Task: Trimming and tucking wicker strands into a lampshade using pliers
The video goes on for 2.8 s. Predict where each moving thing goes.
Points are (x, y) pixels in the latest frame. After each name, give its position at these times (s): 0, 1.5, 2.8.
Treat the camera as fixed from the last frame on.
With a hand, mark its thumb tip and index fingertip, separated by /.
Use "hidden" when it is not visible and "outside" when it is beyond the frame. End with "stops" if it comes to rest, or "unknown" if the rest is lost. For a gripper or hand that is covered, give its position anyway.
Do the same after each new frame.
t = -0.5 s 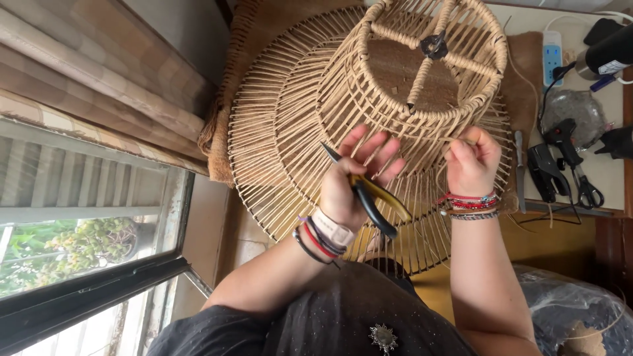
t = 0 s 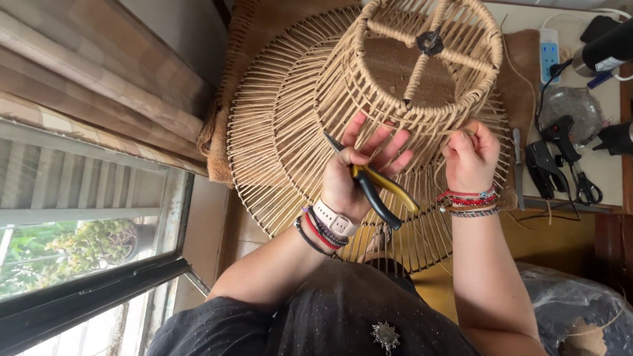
yellow and black needle-nose pliers: (367, 178) (413, 123) (382, 171)
woven wicker lampshade: (376, 121) (404, 123) (377, 79)
thin wicker strand: (437, 134) (479, 130) (413, 131)
left hand: (369, 163)/(367, 117) (449, 111)/(452, 124) (407, 168)/(438, 137)
right hand: (454, 131)/(457, 141) (469, 131)/(474, 128) (440, 157)/(442, 157)

